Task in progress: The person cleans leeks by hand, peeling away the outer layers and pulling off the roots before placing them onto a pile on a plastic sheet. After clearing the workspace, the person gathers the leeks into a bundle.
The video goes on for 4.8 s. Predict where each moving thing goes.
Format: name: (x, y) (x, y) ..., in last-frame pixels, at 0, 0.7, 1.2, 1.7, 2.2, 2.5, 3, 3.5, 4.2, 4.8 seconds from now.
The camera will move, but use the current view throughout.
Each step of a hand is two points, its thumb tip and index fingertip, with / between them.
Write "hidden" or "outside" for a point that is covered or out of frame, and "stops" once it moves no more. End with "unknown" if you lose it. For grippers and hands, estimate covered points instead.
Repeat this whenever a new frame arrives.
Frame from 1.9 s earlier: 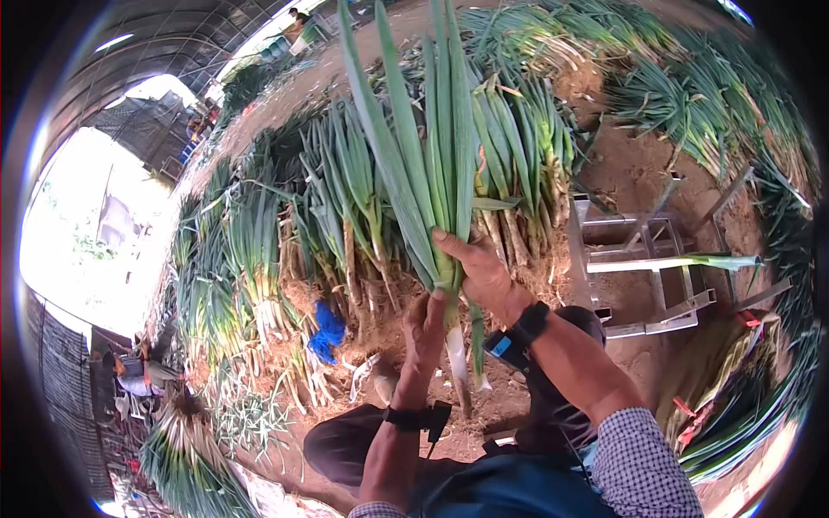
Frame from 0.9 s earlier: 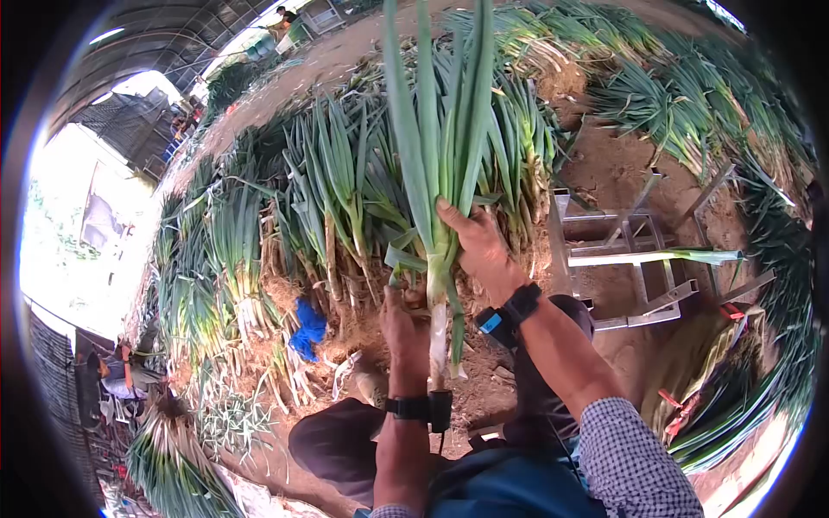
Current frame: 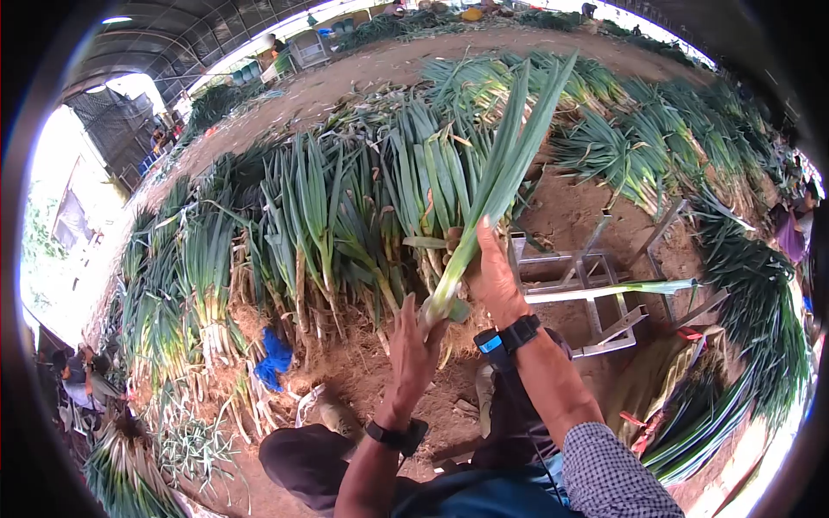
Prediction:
leek with long green leaves: (466, 249) (444, 256) (442, 256) (495, 251) (480, 230) (476, 237) (511, 235) (573, 239) (604, 242) (573, 248)
left hand: (441, 316)/(425, 300) (416, 295)/(437, 308) (428, 306)/(422, 299) (382, 332)/(387, 334) (457, 324)/(457, 313) (433, 320)/(459, 342) (412, 413)/(411, 426) (374, 456)/(375, 466) (479, 324)/(469, 334) (496, 303)/(486, 301)
right hand: (489, 218)/(464, 221) (459, 237)/(443, 246) (463, 251)/(447, 240) (500, 221)/(487, 229) (462, 227)/(458, 243) (471, 215)/(469, 234) (508, 209)/(505, 224) (571, 213)/(565, 228) (623, 213)/(612, 223) (583, 215)/(578, 227)

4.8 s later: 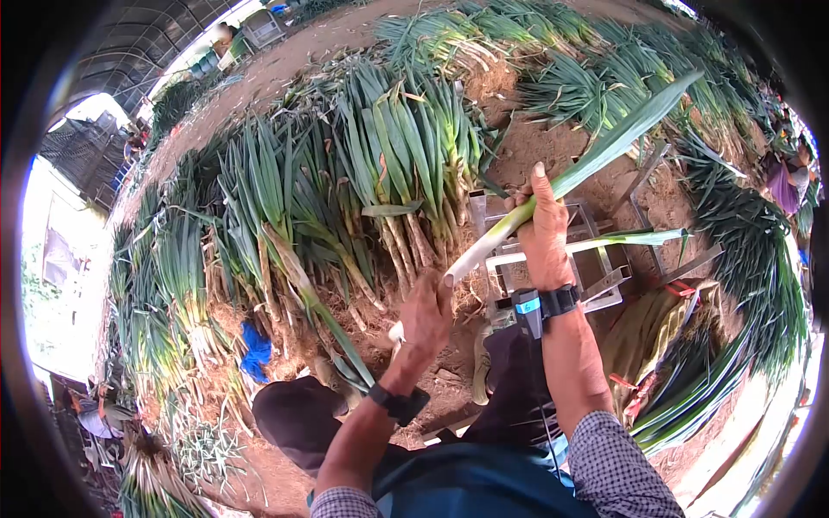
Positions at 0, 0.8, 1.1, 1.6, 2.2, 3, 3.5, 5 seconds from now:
leek with long green leaves: (528, 210) (521, 216) (508, 216) (543, 199) (596, 215) (568, 205) (572, 208) (592, 227)
left hand: (444, 279)/(436, 277) (457, 285)/(455, 276) (439, 276)/(435, 283) (414, 267)/(436, 271) (291, 315)/(303, 323) (466, 329)/(462, 319) (448, 308)/(447, 305) (406, 271)/(412, 273)
right hand: (538, 170)/(534, 184) (543, 187)/(520, 196) (530, 189)/(512, 187) (585, 175)/(542, 180) (648, 205)/(622, 200) (573, 182)/(563, 190) (569, 184)/(561, 191) (599, 193)/(595, 203)

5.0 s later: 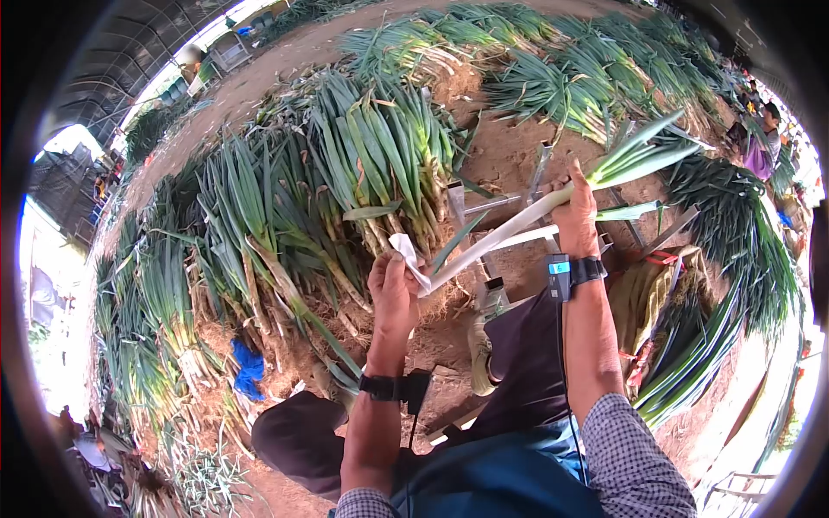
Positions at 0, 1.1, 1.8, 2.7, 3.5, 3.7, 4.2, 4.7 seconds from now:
leek with long green leaves: (570, 193) (581, 175) (697, 156) (650, 403) (660, 389) (660, 389) hidden hidden
white plastic sheet: hidden hidden (672, 470) (672, 470) (640, 447) (644, 447) (638, 482) (638, 482)
left hand: (397, 255)/(403, 256) (427, 313)/(419, 300) (502, 284)/(502, 276) (414, 302)/(416, 297) (363, 339)/(362, 336) (360, 336)/(359, 336) (351, 329)/(354, 324) (297, 365)/(283, 338)
right hand: (572, 163)/(569, 174) (608, 158)/(578, 154) (694, 186)/(687, 185) (626, 419)/(622, 427) (587, 384)/(590, 390) (599, 379)/(601, 384) (626, 343)/(628, 338) (701, 219)/(699, 216)

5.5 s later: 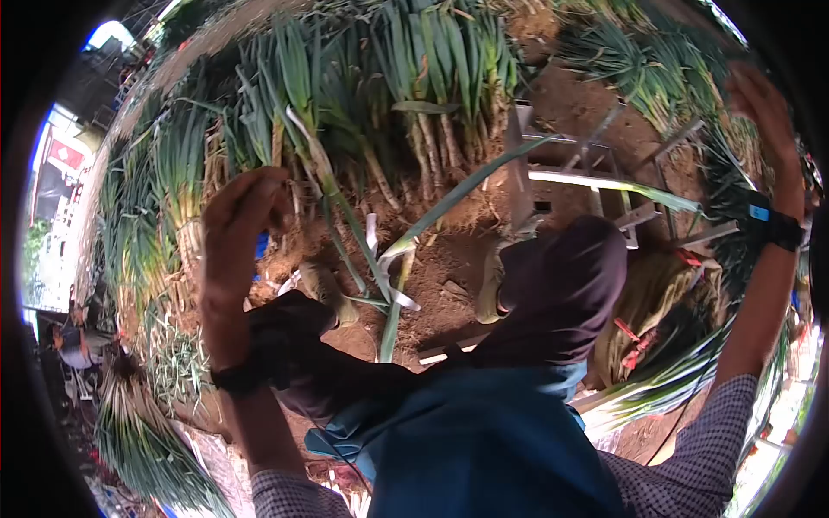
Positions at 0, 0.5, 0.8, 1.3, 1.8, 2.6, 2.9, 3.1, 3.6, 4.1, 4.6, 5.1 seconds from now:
bunch of peeled leek leaves: (395, 253) (395, 253) (383, 258) (409, 227) (432, 222) (479, 197) (480, 200) (474, 194) (377, 179) (401, 265) hidden hidden
left hand: (269, 184)/(282, 174) (350, 244)/(334, 254) (369, 243)/(356, 247) (409, 255)/(401, 244) (375, 229)/(377, 226) (421, 320)/(423, 321) (376, 243)/(375, 239) (370, 243)/(369, 240) (351, 180)/(356, 180) (289, 220)/(297, 201) (197, 232)/(191, 219) (220, 217)/(210, 204)
right hand: (737, 78)/(729, 63) (416, 228)/(417, 232) (431, 230)/(425, 214) (386, 221)/(392, 219) (410, 217)/(410, 217) (445, 178)/(455, 180) (450, 185)/(460, 182) (442, 180)/(452, 177) (350, 206)/(357, 180) (378, 293)/(384, 286) outside (372, 233)/(389, 222)

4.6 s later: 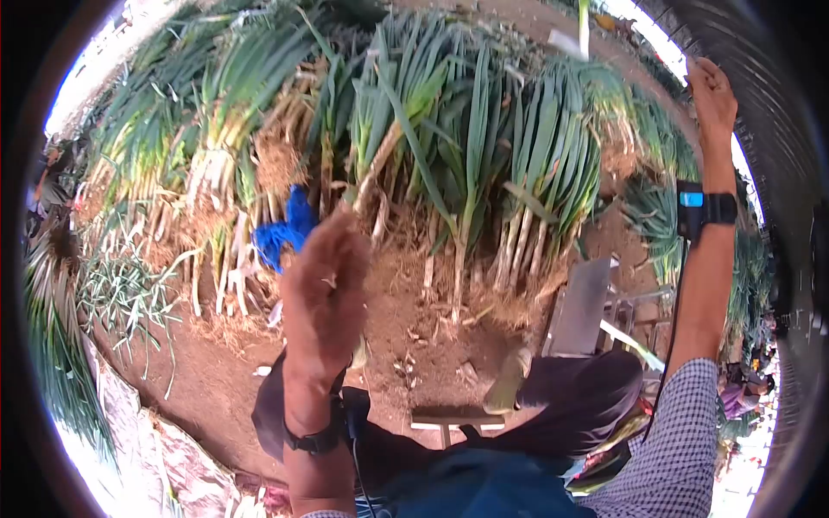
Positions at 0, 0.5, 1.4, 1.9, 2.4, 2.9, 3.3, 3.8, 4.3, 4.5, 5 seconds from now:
leek with long green leaves: (469, 207) (469, 207) (481, 216) (481, 232) (554, 225) (619, 250) (614, 251) (569, 242) (581, 241) (581, 242) (587, 245)
peeled green leek leaf: hidden hidden hidden hidden (605, 306) (523, 254) hidden hidden hidden hidden hidden
left hand: (357, 247)/(351, 217) (405, 251)/(397, 220) (503, 302)/(506, 302) (493, 299)/(502, 307) (576, 307)/(570, 302) (531, 305)/(516, 299) (695, 326)/(679, 321) (641, 291)/(634, 292) (643, 305)/(638, 300) (627, 302)/(616, 289) (603, 293)/(596, 303)
right hand: (668, 87)/(668, 85) (437, 297)/(450, 290) (577, 253)/(584, 232) (722, 272)/(718, 268) (638, 237)/(626, 227) (708, 276)/(694, 257) (719, 324)/(702, 303) (683, 309)/(674, 294) (688, 319)/(690, 286) (699, 329)/(694, 298) (702, 315)/(687, 294)

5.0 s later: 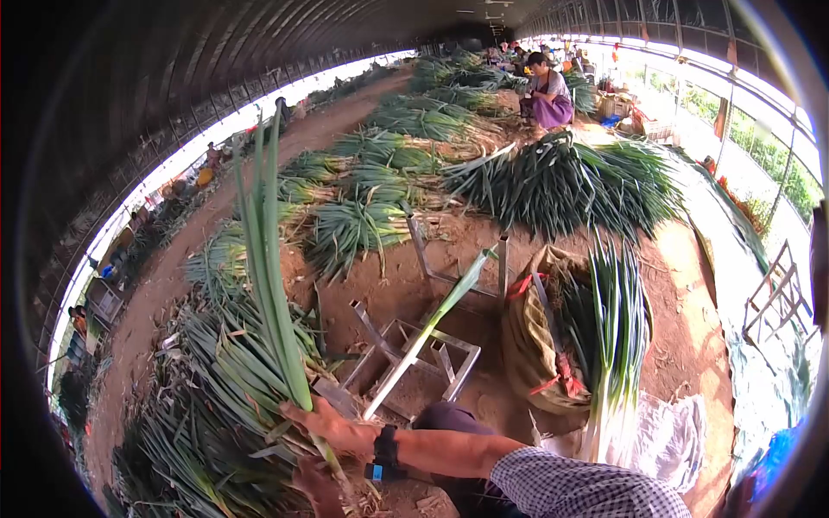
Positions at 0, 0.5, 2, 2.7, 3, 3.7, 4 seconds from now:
leek with long green leaves: (303, 404) (314, 372) (297, 406) (295, 414) (300, 408) (325, 376) (325, 357)
left hand: (302, 457)/(316, 459) (287, 504)/(290, 509) (307, 435)/(303, 428) (298, 444)/(299, 442) (294, 440)/(297, 437) (311, 501)/(321, 506) (293, 509)/(282, 506)
right hand: (284, 409)/(281, 403) (301, 347)/(291, 360) (277, 392)/(270, 395) (274, 397)/(267, 401) (278, 397)/(282, 390) (306, 356)/(316, 358) (313, 331)/(311, 334)

